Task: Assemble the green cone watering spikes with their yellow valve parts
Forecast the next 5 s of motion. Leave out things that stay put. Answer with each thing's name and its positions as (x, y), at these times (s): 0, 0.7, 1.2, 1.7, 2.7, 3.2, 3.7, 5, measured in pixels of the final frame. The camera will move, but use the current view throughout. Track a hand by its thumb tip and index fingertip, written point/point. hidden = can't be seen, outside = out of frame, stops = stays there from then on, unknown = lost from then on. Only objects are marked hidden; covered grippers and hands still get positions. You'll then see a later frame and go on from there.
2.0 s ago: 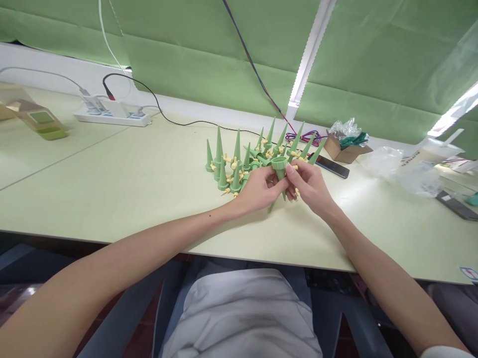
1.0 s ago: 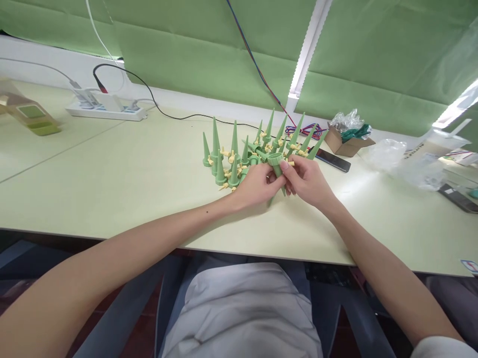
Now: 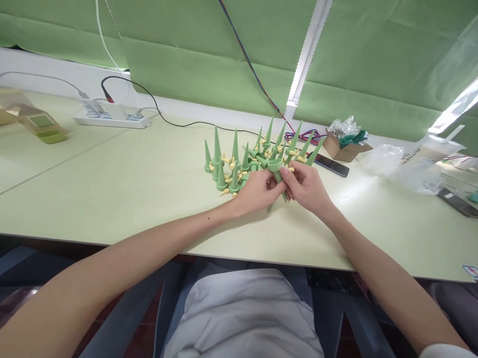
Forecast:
left hand: (288, 183)/(273, 194) (287, 183)/(271, 193) (286, 184)/(272, 196) (284, 186)/(269, 199) (286, 189)/(268, 201) (289, 193)/(268, 199) (288, 193)/(269, 200) (292, 186)/(278, 192)
right hand: (278, 172)/(291, 184) (278, 169)/(293, 184) (276, 169)/(294, 185) (272, 174)/(293, 186) (277, 174)/(291, 188) (279, 175)/(293, 191) (280, 175)/(290, 192) (292, 163)/(299, 189)

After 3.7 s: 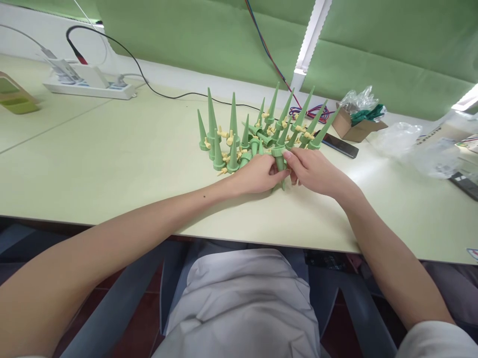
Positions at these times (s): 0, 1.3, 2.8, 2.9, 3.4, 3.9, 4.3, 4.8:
green cone watering spike: (280, 161) (285, 150) (288, 143) (291, 141) (292, 139) (289, 146) (291, 155) (289, 143)
left hand: (291, 173)/(269, 181) (297, 164)/(279, 172) (296, 146)/(280, 157) (292, 150)/(280, 161) (289, 138)/(282, 140) (293, 137)/(283, 166) (300, 154)/(281, 159) (290, 152)/(285, 145)
right hand: (283, 153)/(293, 173) (300, 135)/(304, 168) (292, 138)/(302, 166) (292, 137)/(303, 166) (311, 126)/(303, 158) (299, 134)/(300, 162) (302, 129)/(306, 165) (307, 128)/(300, 161)

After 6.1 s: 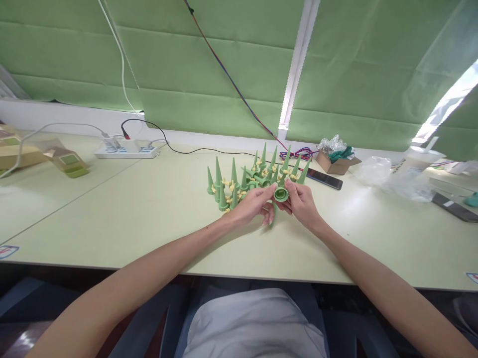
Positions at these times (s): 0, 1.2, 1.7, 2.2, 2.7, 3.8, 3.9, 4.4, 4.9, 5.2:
green cone watering spike: (282, 193) (279, 189) (280, 194) (279, 191) (282, 182) (279, 194) stops
left hand: (279, 184)/(283, 207) (276, 195)/(278, 182) (282, 189)/(273, 201) (282, 197)/(277, 194) (278, 184)/(276, 202) (279, 187)/(280, 200) (279, 187)/(278, 199) (280, 192)/(274, 199) (276, 197)/(280, 194) (276, 197)/(280, 193)

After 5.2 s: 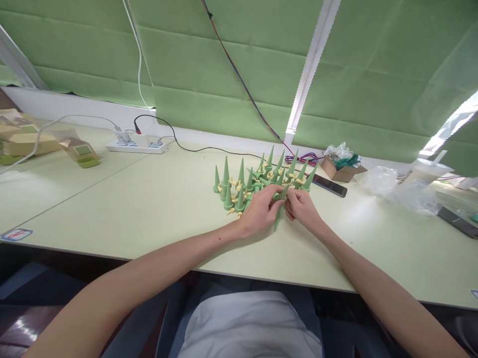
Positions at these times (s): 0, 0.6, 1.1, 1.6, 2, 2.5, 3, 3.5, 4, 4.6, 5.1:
small yellow valve: hidden hidden hidden hidden (286, 202) (281, 206) (279, 206) (278, 205) (279, 206) (277, 207) hidden
left hand: (282, 200)/(286, 196) (287, 198)/(283, 199) (289, 192)/(279, 195) (287, 190)/(278, 196) (281, 182)/(273, 201) (281, 185)/(274, 205) (283, 185)/(280, 204) (286, 189)/(277, 206) (286, 191)/(273, 205) (283, 190)/(270, 203) (280, 185)/(267, 195)
right hand: (285, 185)/(293, 211) (282, 187)/(293, 208) (283, 187)/(291, 209) (283, 189)/(288, 208) (274, 198)/(291, 209) (271, 202)/(288, 213) (272, 203)/(288, 213) (274, 204)/(289, 213) (274, 204)/(289, 212) (275, 206)/(287, 212) (280, 201)/(290, 208)

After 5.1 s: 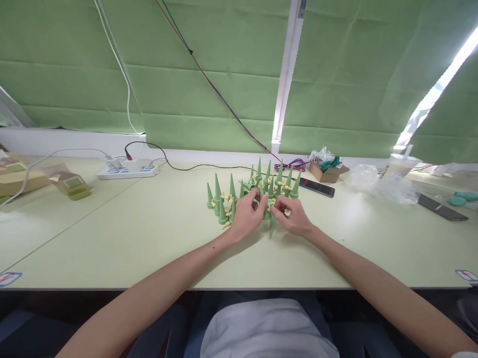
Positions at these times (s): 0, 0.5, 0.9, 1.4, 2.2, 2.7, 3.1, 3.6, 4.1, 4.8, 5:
small yellow valve: hidden hidden hidden (235, 228) (235, 228) (233, 230) (248, 217) (270, 196) stops
left hand: (269, 195)/(259, 205) (270, 209)/(265, 214) (270, 199)/(266, 194) (297, 255)/(279, 259) (301, 269)/(287, 271) (301, 270)/(289, 272) (303, 271)/(289, 272) (298, 243)/(290, 245) (274, 208)/(268, 186) (270, 209)/(274, 201) (268, 202)/(268, 193)
right hand: (272, 209)/(281, 215) (275, 195)/(279, 202) (281, 199)/(275, 200) (276, 197)/(271, 199) (241, 219)/(243, 229) (239, 225)/(243, 233) (239, 225)/(243, 234) (273, 202)/(270, 200) (275, 203)/(272, 201) stops

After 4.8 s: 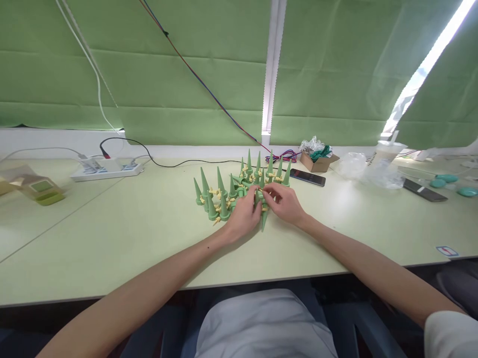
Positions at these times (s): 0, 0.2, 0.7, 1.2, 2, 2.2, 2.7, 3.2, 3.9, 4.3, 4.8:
left hand: (260, 202)/(264, 194) (257, 195)/(258, 186) (252, 190)/(250, 182) (254, 191)/(252, 184) (258, 193)/(257, 191) (256, 191)/(255, 190) (259, 193)/(257, 192) (256, 191)/(255, 188) (254, 192)/(255, 192) stops
right hand: (265, 192)/(263, 196) (265, 192)/(265, 195) (264, 197)/(260, 197) (265, 198)/(262, 200) (262, 195)/(262, 201) (260, 199)/(260, 200) (262, 196)/(276, 207) (260, 201)/(262, 200) (260, 197)/(265, 201) (261, 196)/(275, 207) (260, 199)/(265, 204)

